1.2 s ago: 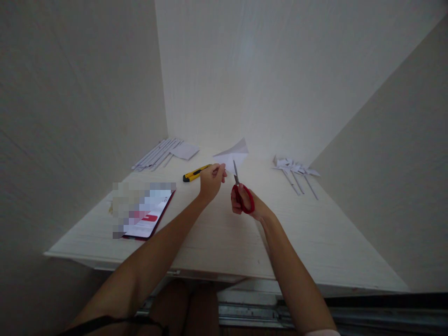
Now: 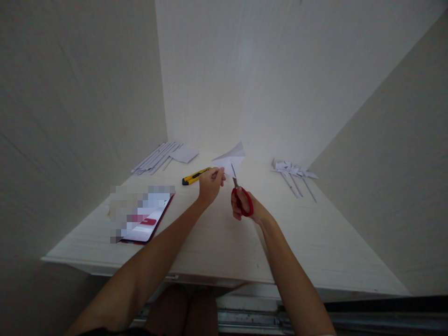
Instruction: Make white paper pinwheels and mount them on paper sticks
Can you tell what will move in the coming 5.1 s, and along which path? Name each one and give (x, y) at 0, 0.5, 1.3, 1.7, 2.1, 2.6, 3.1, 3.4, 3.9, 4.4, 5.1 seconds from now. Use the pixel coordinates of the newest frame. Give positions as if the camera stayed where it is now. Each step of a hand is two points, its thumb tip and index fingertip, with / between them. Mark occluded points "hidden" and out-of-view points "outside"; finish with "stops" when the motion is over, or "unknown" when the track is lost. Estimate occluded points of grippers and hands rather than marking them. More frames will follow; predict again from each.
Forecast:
red-handled scissors: (238, 190) (238, 191) (270, 179) (263, 179) (259, 180) (266, 183) (254, 183) (251, 184) (242, 190) (237, 195) (237, 196)
creased white paper square: (232, 161) (230, 162) (231, 169) (237, 178) (234, 177) (248, 167) (238, 168) (229, 163) (221, 156) (222, 156) (225, 156)
left hand: (224, 168)/(225, 180) (222, 168)/(223, 179) (224, 173)/(223, 175) (225, 180)/(226, 182) (220, 178)/(218, 185) (234, 186)/(238, 184) (234, 180)/(236, 188) (220, 174)/(218, 182) (215, 168)/(212, 178) stops
right hand: (239, 187)/(234, 202) (241, 188)/(233, 202) (259, 177)/(259, 180) (252, 181)/(253, 179) (249, 181)/(251, 184) (253, 181)/(257, 186) (242, 183)/(247, 190) (242, 183)/(241, 189) (232, 197)/(235, 190) (244, 195)/(224, 201) (246, 196)/(224, 202)

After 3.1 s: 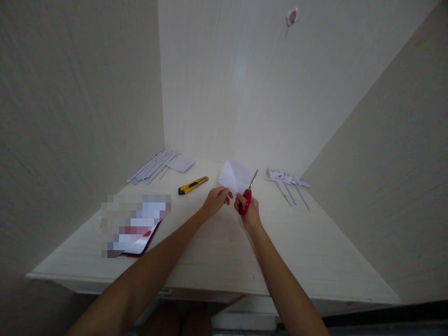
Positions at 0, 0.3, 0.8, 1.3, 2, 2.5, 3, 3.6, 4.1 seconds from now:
red-handled scissors: (249, 192) (246, 193) (238, 199) (232, 204) stops
creased white paper square: (234, 177) (225, 173) (217, 166) (218, 167) (221, 166) (226, 168) stops
left hand: (230, 189)/(232, 197) (216, 183)/(214, 192) (211, 178)/(209, 188) (213, 178)/(211, 187) (214, 179)/(210, 188) (218, 182)/(212, 191) stops
right hand: (238, 192)/(242, 199) (238, 192)/(236, 198) (227, 206)/(231, 199) (239, 205)/(220, 210) (241, 205)/(219, 211) (242, 203)/(220, 211) (240, 203)/(222, 212) (240, 202)/(222, 212) (238, 201)/(224, 213)

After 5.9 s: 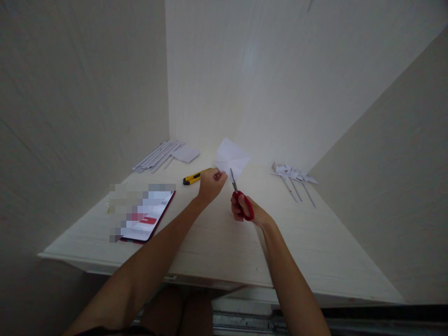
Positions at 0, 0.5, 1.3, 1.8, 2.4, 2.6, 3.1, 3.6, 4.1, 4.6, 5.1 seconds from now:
red-handled scissors: (238, 194) (238, 195) (238, 194) (239, 194) (258, 192) (257, 196) (255, 195) (262, 198) stops
creased white paper square: (232, 159) (232, 159) (231, 160) (230, 159) (227, 160) (229, 163) (229, 167) (237, 172) (235, 178) (234, 192) (237, 193)
left hand: (223, 172)/(217, 182) (223, 172)/(218, 182) (223, 173)/(218, 182) (222, 173)/(218, 182) (219, 170)/(216, 178) (221, 174)/(220, 178) (224, 176)/(221, 179) (228, 180)/(227, 183) (226, 182)/(222, 169) (220, 193)/(226, 194) (236, 204)/(239, 205)
right hand: (239, 194)/(235, 206) (239, 193)/(235, 205) (238, 193)/(238, 209) (239, 194)/(240, 209) (258, 199)/(259, 199) (257, 200)/(259, 200) (257, 196)/(259, 193) (238, 191)/(233, 187) (238, 191)/(234, 188) (242, 195)/(239, 200) (252, 188)/(249, 193)

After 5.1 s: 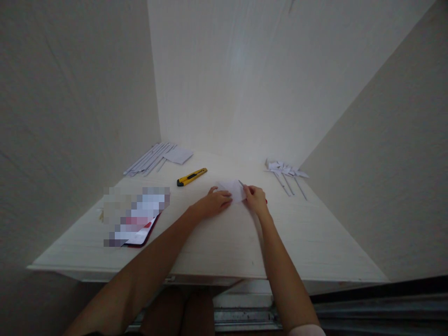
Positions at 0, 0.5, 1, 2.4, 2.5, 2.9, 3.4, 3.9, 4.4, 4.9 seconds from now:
creased white paper square: (231, 191) (234, 199) stops
left hand: (230, 202)/(233, 203) (229, 208)/(231, 209) (228, 209)/(229, 195) (227, 209)/(229, 197) (227, 209)/(229, 199) (227, 209)/(229, 200) (227, 203)/(229, 202) (230, 204)/(230, 201) (234, 207)/(229, 202) (238, 209)/(231, 205)
right hand: (245, 185)/(243, 190) (239, 197)/(239, 196) (231, 200)/(235, 189) (237, 198)/(233, 198) (237, 198)/(233, 199) (237, 199)/(233, 200) (248, 192)/(243, 191) (250, 194)/(246, 196) (240, 195)/(241, 195) (237, 191)/(238, 190)

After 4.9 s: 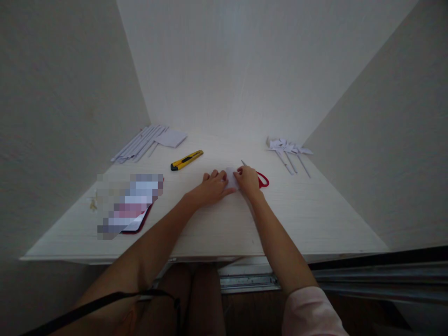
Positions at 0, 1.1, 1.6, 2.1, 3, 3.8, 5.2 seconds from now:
left hand: (236, 190)/(229, 187) (231, 188)/(228, 188) (231, 188)/(228, 188) (229, 187)/(227, 188) (225, 183)/(228, 184) (225, 184)/(228, 185) (225, 188)/(227, 187)
right hand: (236, 172)/(237, 172) (236, 173)/(234, 173) (235, 175)/(233, 172) (237, 177)/(227, 175) (234, 180)/(226, 179) (234, 180)/(226, 178) (242, 178)/(242, 179)

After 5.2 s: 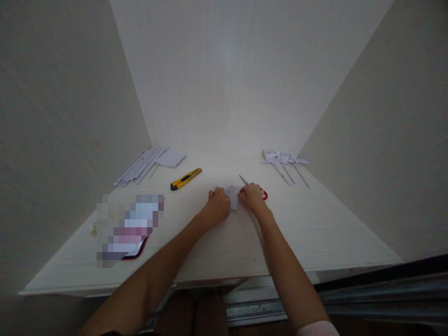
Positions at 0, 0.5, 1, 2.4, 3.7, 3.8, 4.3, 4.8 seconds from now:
left hand: (224, 205)/(226, 203) (219, 203)/(225, 204) (220, 203)/(225, 203) (222, 204)/(226, 202) (212, 199)/(221, 201) stops
right hand: (240, 193)/(241, 194) (237, 191)/(237, 192) (237, 193)/(237, 193) (229, 197)/(224, 199) stops

